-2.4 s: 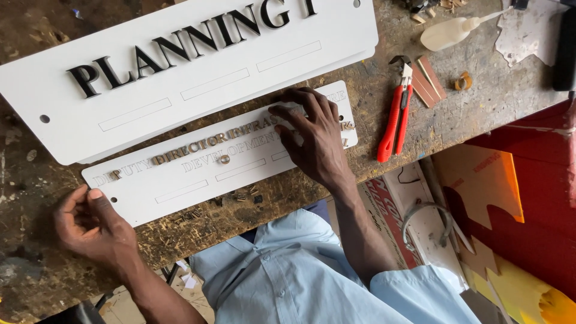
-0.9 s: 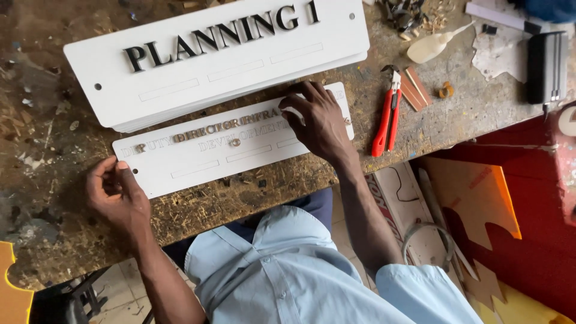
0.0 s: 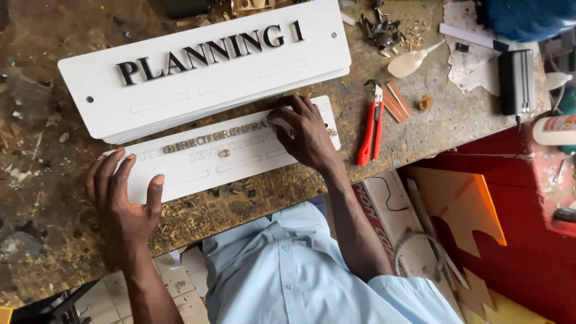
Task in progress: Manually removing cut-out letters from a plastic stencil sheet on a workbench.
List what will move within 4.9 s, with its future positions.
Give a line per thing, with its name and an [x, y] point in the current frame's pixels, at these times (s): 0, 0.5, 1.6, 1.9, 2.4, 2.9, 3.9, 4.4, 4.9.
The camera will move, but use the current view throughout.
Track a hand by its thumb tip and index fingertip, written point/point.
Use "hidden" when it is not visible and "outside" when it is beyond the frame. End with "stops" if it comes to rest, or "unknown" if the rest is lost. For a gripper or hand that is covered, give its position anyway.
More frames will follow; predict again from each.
left hand: [158, 176]/[135, 158] [159, 167]/[132, 151] [157, 164]/[132, 151] [155, 163]/[132, 152] [155, 163]/[132, 151] [155, 165]/[132, 151] [155, 166]/[131, 151] [150, 170]/[124, 151] [146, 174]/[117, 154]
right hand: [277, 127]/[269, 119] [273, 126]/[266, 116] [273, 126]/[266, 115] [275, 127]/[266, 114] [274, 126]/[267, 115] [273, 124]/[266, 113] [293, 120]/[290, 105] [285, 143]/[286, 135] [280, 125]/[278, 117]

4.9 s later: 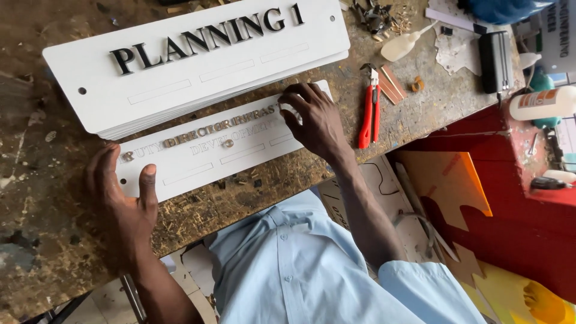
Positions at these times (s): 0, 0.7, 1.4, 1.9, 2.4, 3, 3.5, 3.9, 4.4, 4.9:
small cut-out letter R: [293, 120] [293, 120] [293, 120] [293, 120] [293, 120] [290, 120] [285, 126] [283, 125] [292, 108] [286, 105]
right hand: [282, 110]/[279, 101] [280, 110]/[278, 100] [280, 111]/[279, 101] [280, 112]/[278, 100] [291, 108]/[286, 92] [292, 120]/[290, 115] [286, 123]/[288, 125] [285, 127]/[289, 120] [292, 111]/[293, 105] [291, 108]/[284, 99]

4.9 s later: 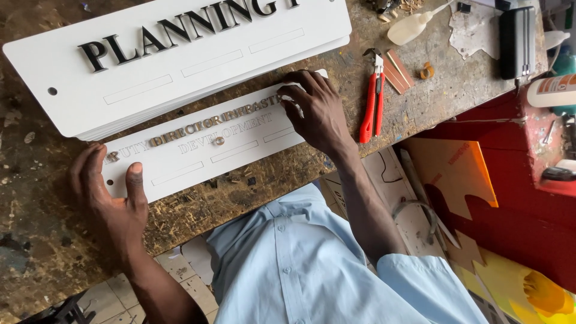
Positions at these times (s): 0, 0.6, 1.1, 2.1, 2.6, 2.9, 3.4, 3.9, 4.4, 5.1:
small cut-out letter U: hidden hidden hidden hidden [296, 114] [294, 115] [292, 94] [288, 94] stops
small dark-edged cut-out letter: hidden hidden hidden [295, 101] [287, 113] [283, 115] stops
right hand: [284, 101]/[277, 91] [285, 102]/[277, 91] [285, 102]/[278, 92] [295, 110]/[297, 98] [290, 123]/[294, 111] [295, 120]/[296, 108] [291, 100]/[293, 89] [287, 97]/[290, 89] stops

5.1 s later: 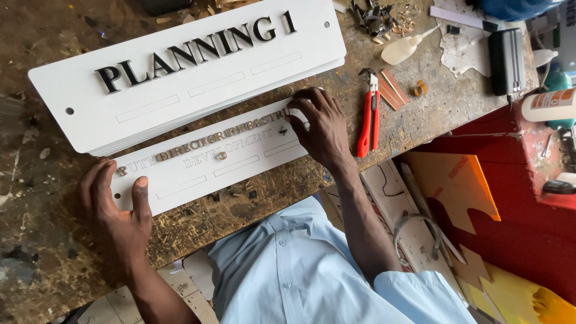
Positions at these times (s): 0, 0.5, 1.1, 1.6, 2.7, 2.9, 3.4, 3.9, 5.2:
small cut-out letter C: hidden hidden [307, 126] [307, 120] [295, 108] stops
right hand: [286, 115]/[289, 108] [287, 116]/[290, 107] [307, 111]/[305, 97] [306, 124]/[306, 116] [294, 112]/[296, 102] [295, 114]/[296, 98] [296, 113]/[296, 102] [295, 114]/[295, 101] [305, 109]/[303, 104]

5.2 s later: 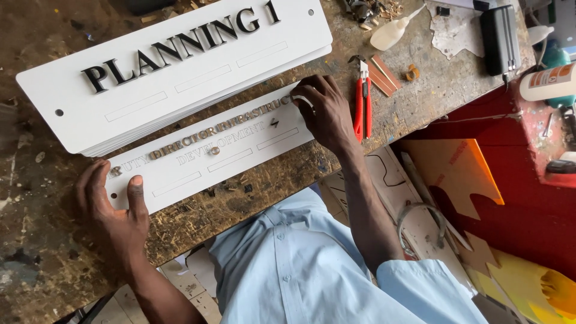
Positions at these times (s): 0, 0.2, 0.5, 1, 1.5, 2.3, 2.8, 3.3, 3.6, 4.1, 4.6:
right hand: [294, 100]/[292, 96] [294, 99]/[292, 95] [293, 99]/[292, 93] [294, 99]/[292, 93] [294, 99]/[292, 94] [294, 99]/[292, 95] [294, 99]/[292, 94] [294, 99]/[292, 94] [305, 96]/[301, 88] [311, 120]/[312, 111] [308, 110]/[306, 107]

